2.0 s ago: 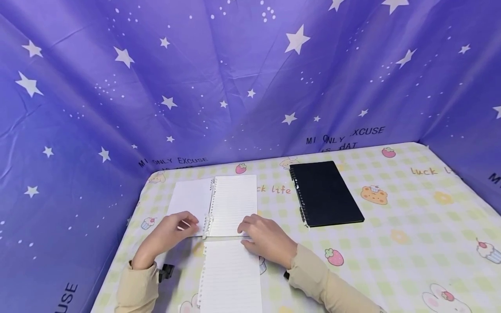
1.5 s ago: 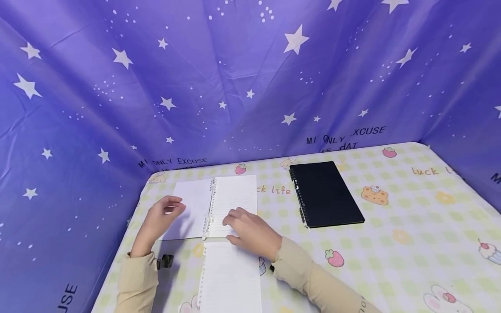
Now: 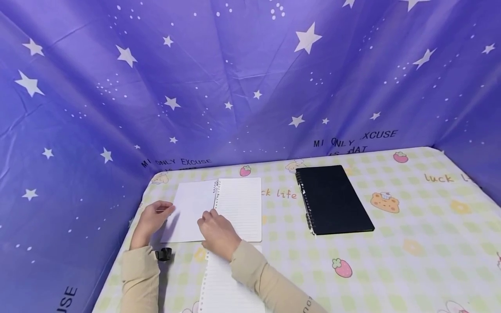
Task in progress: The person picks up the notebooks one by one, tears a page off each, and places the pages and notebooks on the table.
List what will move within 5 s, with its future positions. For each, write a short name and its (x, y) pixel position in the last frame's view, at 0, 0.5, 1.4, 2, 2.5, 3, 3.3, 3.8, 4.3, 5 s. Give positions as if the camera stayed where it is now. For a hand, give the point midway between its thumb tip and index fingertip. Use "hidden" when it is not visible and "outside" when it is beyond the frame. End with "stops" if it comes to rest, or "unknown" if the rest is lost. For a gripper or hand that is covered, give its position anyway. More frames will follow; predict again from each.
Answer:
left hand: (179, 208) (178, 209) (171, 213) (171, 216) (172, 213) (171, 207) (173, 203) (177, 199) (183, 197) (192, 195)
right hand: (209, 235) (210, 236) (209, 233) (209, 233) (209, 233) (207, 232) (202, 230) (193, 225) (189, 221) (192, 216)

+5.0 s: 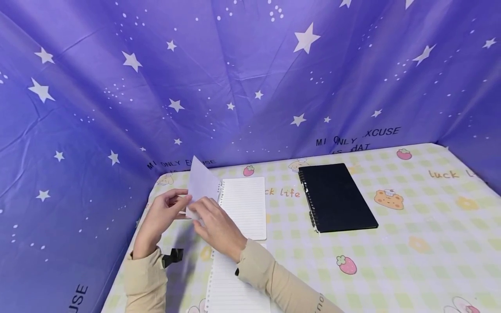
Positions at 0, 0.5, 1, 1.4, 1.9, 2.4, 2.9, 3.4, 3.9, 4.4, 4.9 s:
purple spiral notebook with white lettering: (227, 203) (232, 203) (237, 204) (240, 205) (235, 205) (234, 204) (236, 204) (239, 205) stops
left hand: (196, 195) (203, 191) (211, 190) (220, 194) (229, 204) (232, 207) (235, 212) (237, 217) (238, 219) (239, 223) (240, 224)
right hand: (197, 215) (205, 212) (210, 206) (216, 204) (230, 200) (241, 198) (249, 200) (258, 204) (262, 208) (264, 211) (264, 214)

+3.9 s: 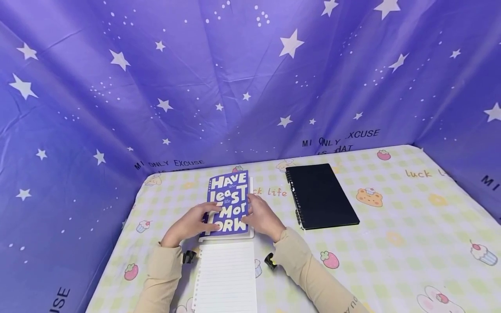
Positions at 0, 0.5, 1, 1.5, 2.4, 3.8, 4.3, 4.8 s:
left hand: (226, 218) (228, 222) (229, 223) (230, 223) (230, 217) (258, 204) (284, 203) (307, 207)
right hand: (250, 206) (252, 210) (252, 213) (252, 217) (250, 216) (270, 199) (301, 189) (317, 189)

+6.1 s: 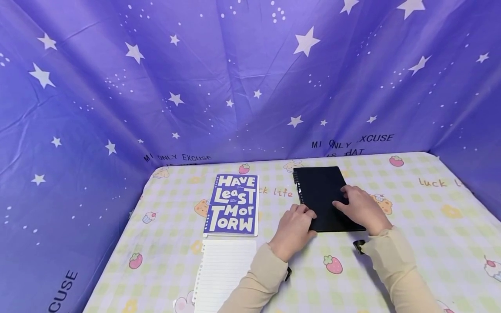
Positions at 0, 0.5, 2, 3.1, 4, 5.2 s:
black spiral notebook: (327, 199) (327, 199) (328, 194) (327, 187) (322, 186) (311, 188)
left hand: (323, 225) (322, 224) (322, 222) (327, 216) (332, 211) (329, 197)
right hand: (345, 198) (349, 202) (363, 195) (354, 183) (346, 179) (325, 175)

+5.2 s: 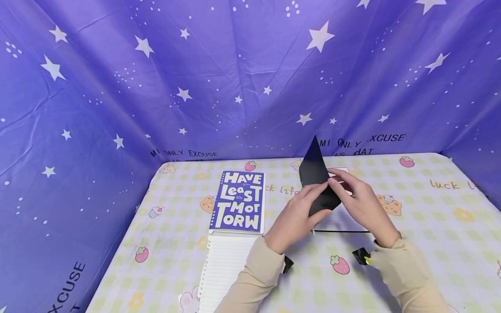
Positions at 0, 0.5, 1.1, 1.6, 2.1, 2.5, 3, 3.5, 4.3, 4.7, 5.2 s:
black spiral notebook: (319, 188) (317, 191) (316, 193) (317, 193) (315, 192) (311, 192) (309, 193) (308, 195) stops
left hand: (338, 197) (330, 188) (315, 179) (303, 178) (293, 179) (286, 180) (277, 184) (271, 187) (264, 195) (263, 199) (262, 204)
right hand: (334, 175) (327, 177) (316, 181) (303, 191) (296, 203) (294, 208) (294, 212) (294, 217) (297, 224) (298, 226) (300, 227)

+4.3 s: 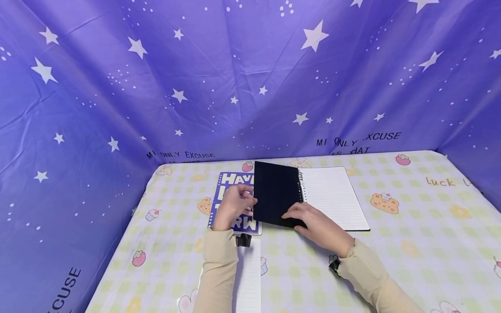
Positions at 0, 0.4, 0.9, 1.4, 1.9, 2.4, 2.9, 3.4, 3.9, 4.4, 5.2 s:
left hand: (261, 196) (260, 200) (260, 205) (260, 206) (261, 202) (279, 190) (299, 193) (301, 203) (300, 209) unknown
right hand: (295, 224) (296, 226) (298, 227) (298, 229) (296, 223) (312, 195) (325, 179) (334, 178) (340, 179) (339, 177) (347, 167)

